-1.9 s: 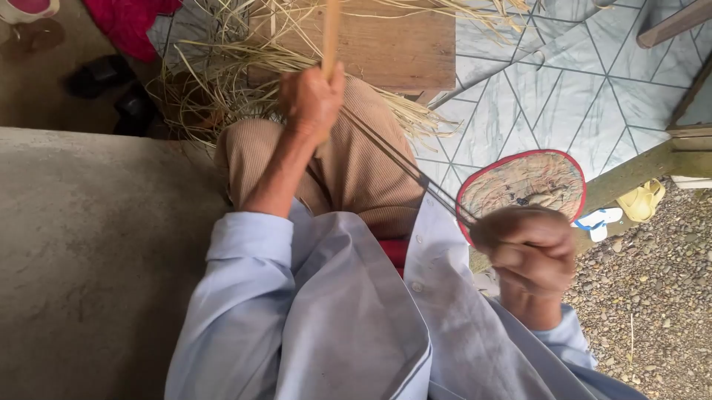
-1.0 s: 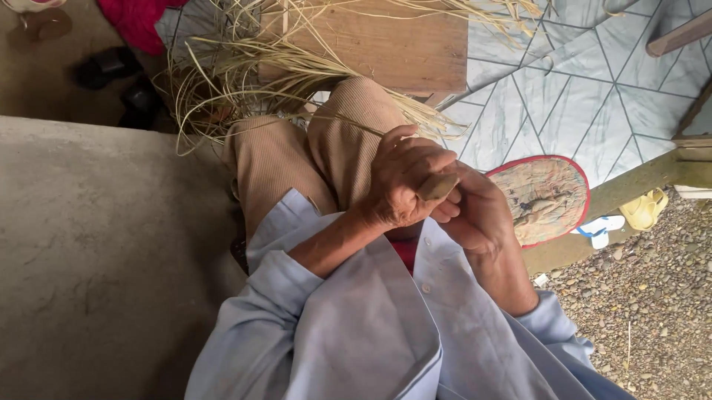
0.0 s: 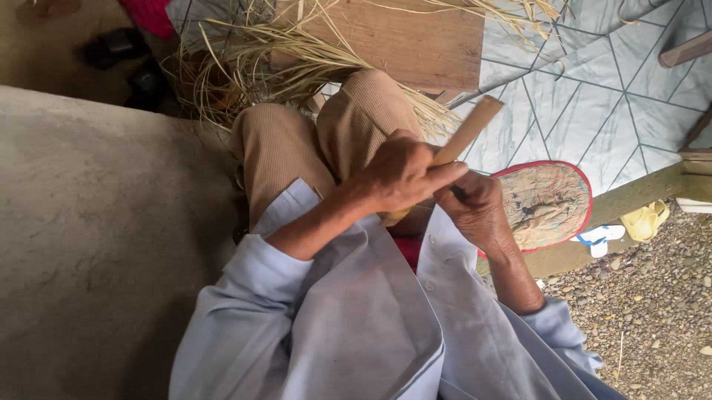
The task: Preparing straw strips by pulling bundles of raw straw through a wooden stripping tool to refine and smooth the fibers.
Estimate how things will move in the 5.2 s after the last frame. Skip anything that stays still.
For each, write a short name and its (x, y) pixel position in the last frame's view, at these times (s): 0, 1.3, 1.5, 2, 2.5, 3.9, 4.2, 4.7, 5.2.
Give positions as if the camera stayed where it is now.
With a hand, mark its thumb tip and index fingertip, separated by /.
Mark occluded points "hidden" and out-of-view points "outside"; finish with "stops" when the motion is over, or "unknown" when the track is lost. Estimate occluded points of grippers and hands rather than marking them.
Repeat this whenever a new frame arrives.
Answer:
flat wooden stripping tool: (445, 157) (409, 96) (430, 126) (411, 104) (287, 50) (280, 59) (408, 199) (339, 97) (248, 52)
small bundle of straw strips: (395, 150) (419, 144) (354, 130) (411, 151) (356, 140) (356, 140) (369, 137) (385, 145) (347, 142)
left hand: (463, 176)/(458, 175) (423, 105)/(399, 122) (442, 131)/(420, 144) (422, 113)/(409, 129) (301, 51)/(284, 72) (294, 58)/(279, 87) (436, 189)/(436, 181) (361, 84)/(339, 79) (259, 35)/(257, 58)
right hand: (435, 186)/(441, 193) (502, 152)/(496, 116) (420, 159)/(416, 165) (434, 175)/(430, 191) (459, 208)/(462, 225) (459, 200)/(454, 213) (437, 187)/(441, 192) (418, 194)/(424, 207) (430, 215)/(432, 226)

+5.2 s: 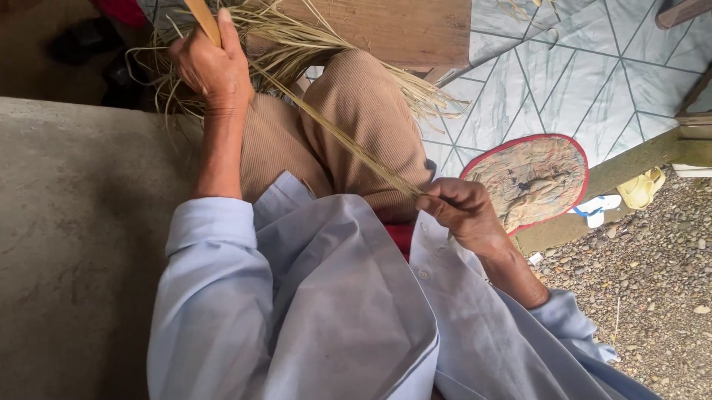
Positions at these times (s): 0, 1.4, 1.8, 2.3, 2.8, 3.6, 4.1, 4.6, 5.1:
flat wooden stripping tool: (214, 36) (309, 79) (392, 170) (210, 34) (325, 120) (337, 121) (432, 159) (390, 88) (313, 57)
small bundle of straw strips: (328, 128) (376, 123) (361, 131) (333, 129) (373, 113) (364, 125) (358, 121) (399, 150) (391, 129)
left hand: (223, 15)/(225, 42) (335, 65)/(310, 98) (437, 162)/(420, 147) (212, 9)/(213, 43) (352, 114)/(341, 137) (342, 120)/(338, 124) (448, 170)/(432, 174) (401, 105)/(390, 111) (322, 56)/(308, 77)
right hand: (419, 199)/(422, 210) (449, 172)/(444, 183) (430, 167)/(433, 175) (433, 209)/(437, 223) (431, 168)/(427, 179) (418, 172)/(417, 186) (422, 178)/(425, 189) (443, 205)/(446, 222) (554, 197)/(544, 198)

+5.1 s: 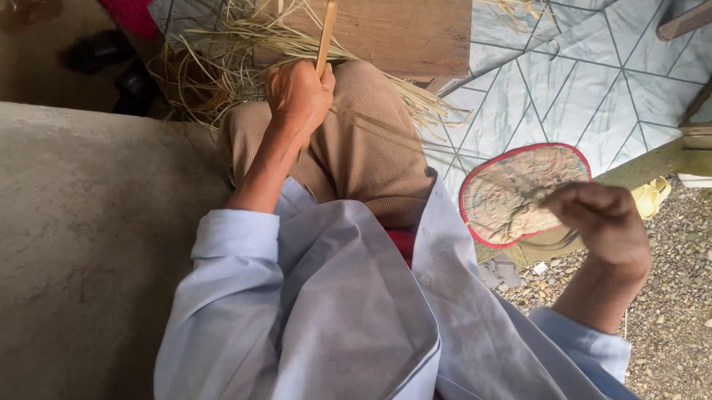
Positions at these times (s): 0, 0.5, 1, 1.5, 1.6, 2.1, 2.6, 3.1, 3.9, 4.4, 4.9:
flat wooden stripping tool: (320, 67) (396, 123) (267, 57) (411, 140) (404, 131) (319, 63) (377, 157) (332, 88) (422, 161) (346, 86) (399, 139)
small bundle of straw strips: (395, 136) (333, 125) (309, 106) (341, 128) (336, 137) (353, 135) (348, 125) (378, 141) (357, 135) (371, 149) (393, 168)
left hand: (329, 65)/(315, 85) (413, 127)/(391, 141) (276, 57)/(261, 66) (427, 145)/(400, 151) (420, 137)/(395, 142) (332, 62)/(314, 90) (407, 151)/(405, 147) (356, 75)/(344, 86) (427, 173)/(428, 171) (358, 94)/(341, 102) (397, 124)/(378, 136)
right hand: (555, 204)/(545, 205) (387, 161)/(387, 166) (410, 167)/(407, 173) (399, 162)/(401, 178) (397, 163)/(396, 179) (436, 205)/(437, 221) (425, 174)/(422, 181) (408, 180)/(407, 194) (414, 182)/(431, 202) (432, 209)/(429, 221) (422, 192)/(423, 202)

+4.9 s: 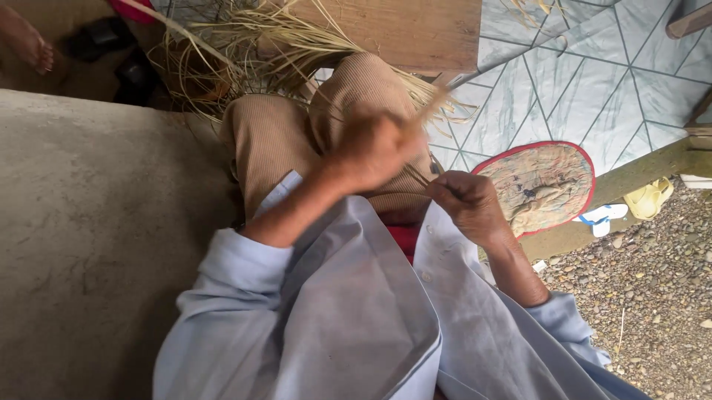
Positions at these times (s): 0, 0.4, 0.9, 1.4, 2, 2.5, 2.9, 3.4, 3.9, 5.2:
flat wooden stripping tool: (407, 133) (416, 122) (324, 78) (391, 96) (413, 130) (357, 76) (283, 40) (419, 188) (276, 45) (355, 71)
small bundle of straw strips: (400, 162) (411, 161) (359, 123) (370, 132) (354, 120) (373, 132) (359, 130) (360, 127) (369, 137) (380, 143)
left hand: (407, 118)/(386, 129) (430, 128)/(412, 139) (344, 66)/(330, 95) (412, 102)/(386, 122) (438, 129)/(408, 138) (369, 71)/(355, 89) (295, 34)/(278, 52) (444, 181)/(442, 167) (290, 28)/(285, 52) (367, 81)/(350, 82)
right hand: (429, 187)/(430, 197) (433, 189)/(432, 204) (521, 173)/(515, 166) (398, 146)/(394, 153) (406, 149)/(409, 161) (417, 176)/(416, 191) (455, 204)/(454, 218) (434, 172)/(431, 178) (436, 205)/(437, 220) (425, 195)/(423, 209)

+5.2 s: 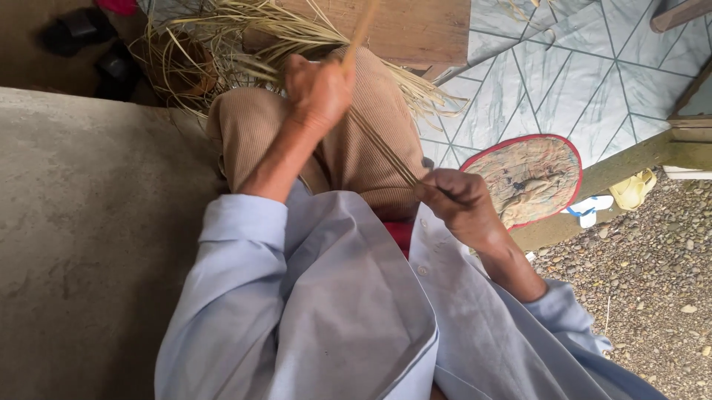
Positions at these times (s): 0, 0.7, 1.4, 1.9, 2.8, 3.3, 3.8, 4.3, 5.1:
flat wooden stripping tool: (346, 61) (419, 175) (269, 34) (429, 139) (205, 18) (419, 189) (240, 44) (440, 141) (281, 52)
small bundle of straw strips: (373, 136) (360, 115) (353, 135) (355, 124) (459, 175) (363, 119) (362, 145) (364, 141) (416, 155)
left hand: (358, 72)/(341, 72) (441, 167)/(438, 147) (282, 17)/(282, 51) (437, 136)/(418, 150) outside/(225, 41) (446, 152)/(441, 166) (249, 25)/(253, 52) (455, 156)/(421, 166) (291, 44)/(287, 69)
right hand: (418, 187)/(417, 202) (432, 166)/(437, 168) (431, 203)/(434, 218) (413, 176)/(425, 193) (506, 225)/(522, 245) (443, 169)/(439, 183) (464, 236)/(467, 245) (434, 198)/(450, 215) (550, 249)/(546, 243)

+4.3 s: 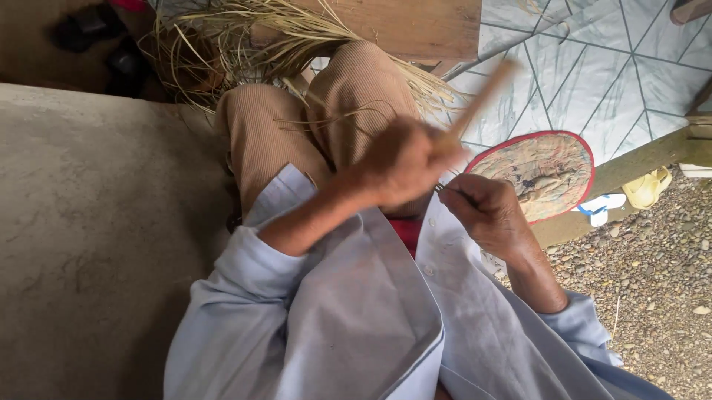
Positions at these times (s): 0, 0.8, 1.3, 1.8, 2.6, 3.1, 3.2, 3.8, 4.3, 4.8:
flat wooden stripping tool: (451, 136) (290, 46) (379, 129) (127, 84) (247, 95) (193, 61) (186, 60) (409, 141) (378, 82) (191, 23)
small bundle of straw strips: (373, 136) (426, 150) (430, 154) (303, 41) (334, 62) (307, 96) (307, 96) (324, 115) (406, 151) (401, 113)
left hand: (467, 151)/(431, 161) (299, 37)/(295, 63) (419, 150)/(428, 136) (85, 20)/(104, 8) (297, 93)/(299, 85) (244, 56)/(252, 68) (236, 51)/(243, 64) (422, 159)/(423, 142) (398, 80)/(379, 115) (205, 20)/(193, 52)
right hand: (444, 194)/(460, 212) (564, 247)/(559, 240) (436, 164)/(430, 164) (479, 148)/(472, 153) (417, 144)/(414, 152) (423, 162)/(420, 167) (420, 163)/(417, 169) (412, 166)/(415, 175) (456, 238)/(467, 245) (649, 201)/(628, 205)

